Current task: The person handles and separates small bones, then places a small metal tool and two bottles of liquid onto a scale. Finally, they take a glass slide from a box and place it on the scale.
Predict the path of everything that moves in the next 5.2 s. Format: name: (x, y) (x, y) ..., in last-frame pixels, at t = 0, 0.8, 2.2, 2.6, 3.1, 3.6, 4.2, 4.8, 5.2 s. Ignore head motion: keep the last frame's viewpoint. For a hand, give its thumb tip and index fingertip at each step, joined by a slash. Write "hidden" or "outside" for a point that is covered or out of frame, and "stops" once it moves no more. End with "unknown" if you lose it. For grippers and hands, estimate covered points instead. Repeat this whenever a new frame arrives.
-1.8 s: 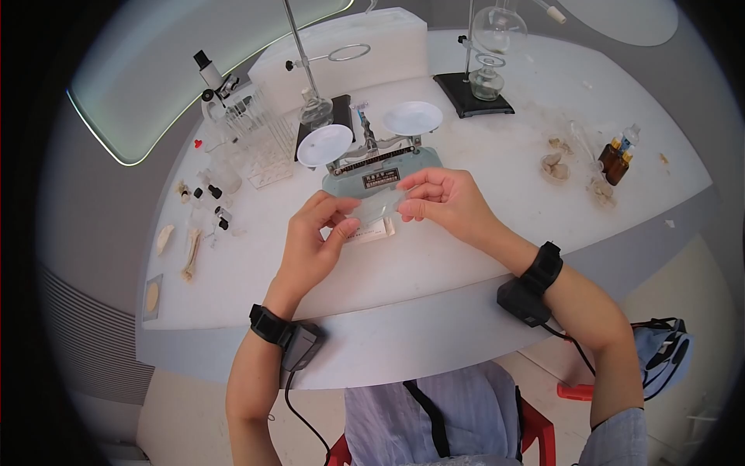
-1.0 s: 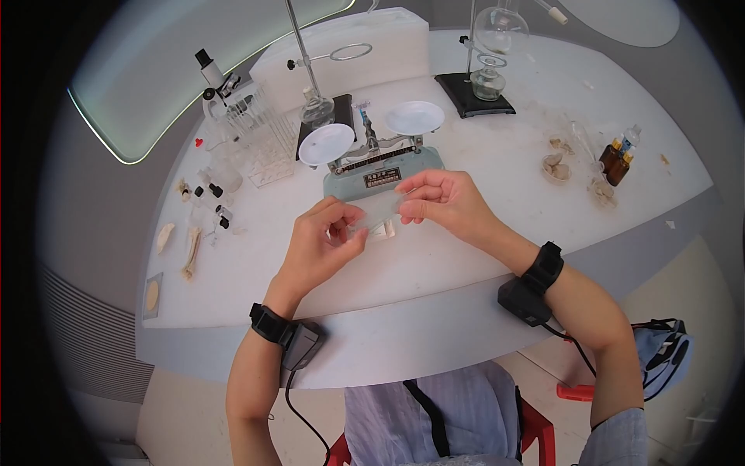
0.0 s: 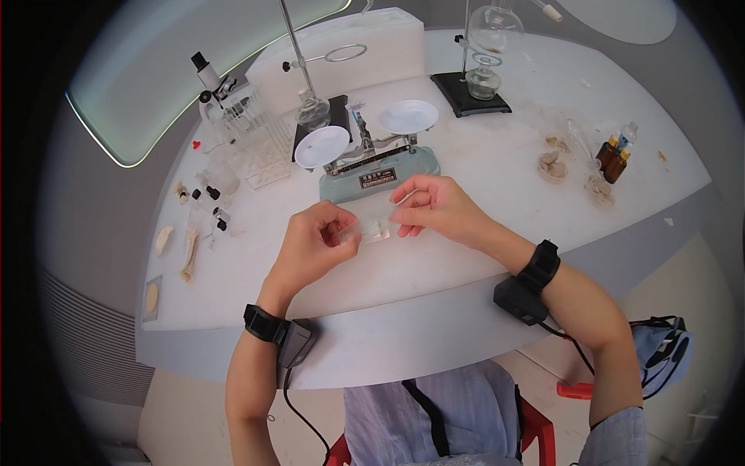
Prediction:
small white slide box: (367, 233) (359, 211) (353, 217) (353, 217) (353, 217) (353, 217) (356, 214) (374, 228) (382, 223)
clear glass slide: (367, 224) (363, 218) (315, 124) (309, 135) (313, 150) (320, 148) stops
clear glass slide: (398, 205) (389, 206) (413, 112) (418, 111) (416, 115) stops
left hand: (355, 238)/(349, 228) (340, 228)/(339, 217) (296, 132)/(297, 134) (292, 141)/(293, 144) (293, 148)/(295, 151) (260, 148)/(270, 184) (352, 233)/(342, 210) (365, 246)/(361, 211) (366, 247)/(362, 226)
right hand: (399, 214)/(396, 203) (407, 209)/(403, 200) (436, 104)/(433, 103) (441, 105)/(436, 105) (438, 105)/(437, 108) (473, 94)/(484, 129) (404, 210)/(444, 221) (401, 235)/(406, 220) (405, 213)/(404, 205)

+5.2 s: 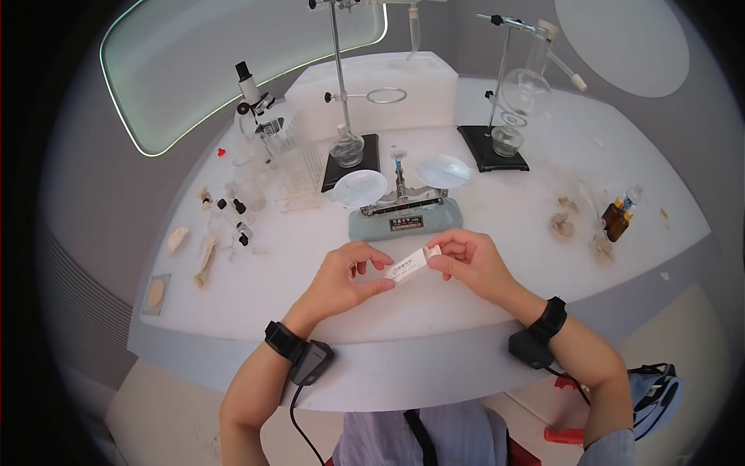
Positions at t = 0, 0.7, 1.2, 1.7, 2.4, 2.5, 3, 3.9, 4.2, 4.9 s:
small white slide box: (409, 266) (402, 268) (402, 265) (402, 264) (410, 253) (424, 252) (415, 259) (415, 252) (411, 256) (408, 261)
left hand: (392, 286)/(390, 267) (385, 274)/(383, 266) (375, 260)/(381, 263) (372, 256)/(380, 263) (375, 258)/(380, 270) (376, 258)/(379, 270) (378, 262)/(380, 268) stops
right hand: (432, 260)/(430, 252) (433, 259)/(433, 259) (434, 256)/(432, 258) (435, 255)/(433, 255) (444, 245)/(439, 244) (448, 241)/(441, 241) (443, 246)/(438, 245) stops

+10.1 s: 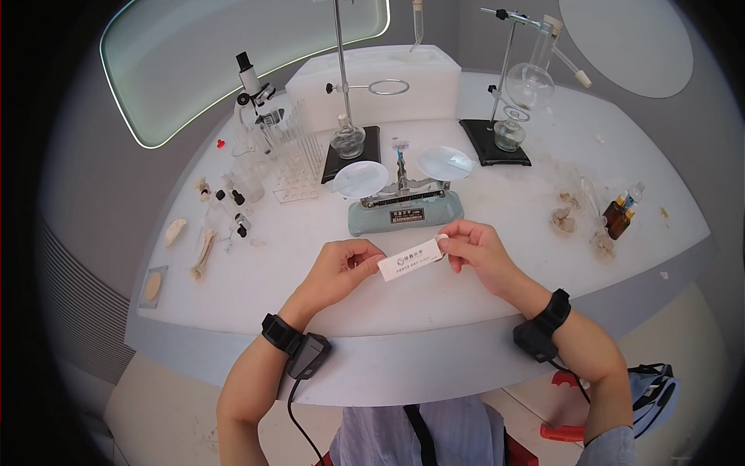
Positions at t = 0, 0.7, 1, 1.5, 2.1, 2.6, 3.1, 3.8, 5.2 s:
small white slide box: (410, 260) (412, 257) (409, 262) (410, 257) (412, 256) (412, 257) (405, 273) (416, 254) (422, 249)
right hand: (442, 241)/(437, 241) (444, 239)/(437, 238) (441, 241)/(436, 243) (443, 240)/(437, 240) (443, 240)/(438, 240) (442, 241)/(437, 242) (436, 248)/(433, 249) (445, 236)/(440, 237) (452, 227)/(446, 232)

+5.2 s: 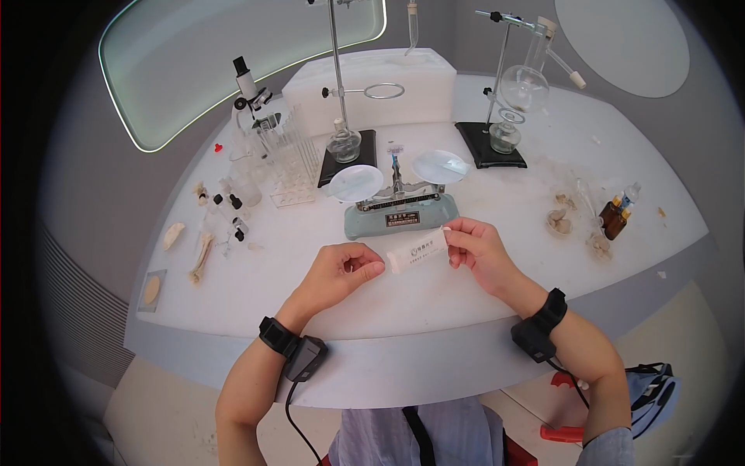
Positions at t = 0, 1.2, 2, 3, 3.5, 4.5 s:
small white slide box: (417, 252) (415, 256) (406, 257) (401, 262) (399, 268) (399, 279)
right hand: (447, 230)/(441, 235) (444, 233)/(438, 236) (437, 243)/(433, 244) (433, 248)/(429, 246) (431, 251)/(429, 251) (428, 259)/(425, 258)

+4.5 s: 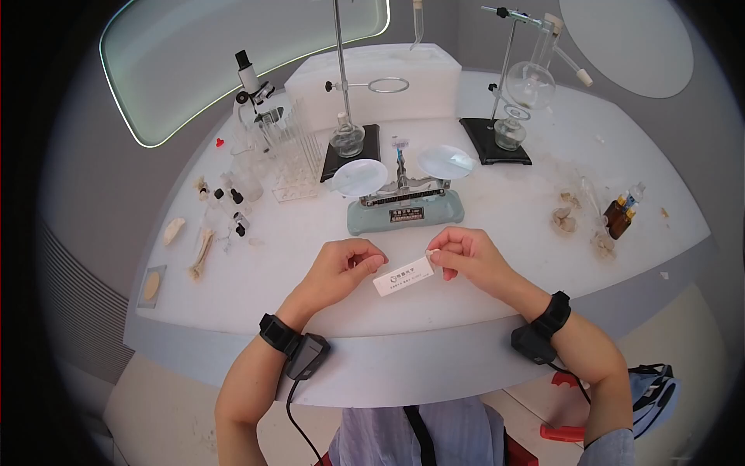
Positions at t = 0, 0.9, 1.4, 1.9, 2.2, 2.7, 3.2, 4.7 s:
left hand: (380, 262)/(381, 262) (380, 262)/(381, 262) (378, 264)/(380, 264) (379, 264)/(380, 264) (378, 264)/(381, 264) (379, 262)/(380, 264) (380, 262)/(380, 263) (347, 172)/(343, 159)
right hand: (432, 255)/(430, 254) (434, 252)/(430, 253) (434, 253)/(429, 252) (432, 255)/(428, 255) (430, 264)/(427, 262) (434, 251)/(431, 252) (433, 252)/(431, 251) (450, 154)/(455, 146)

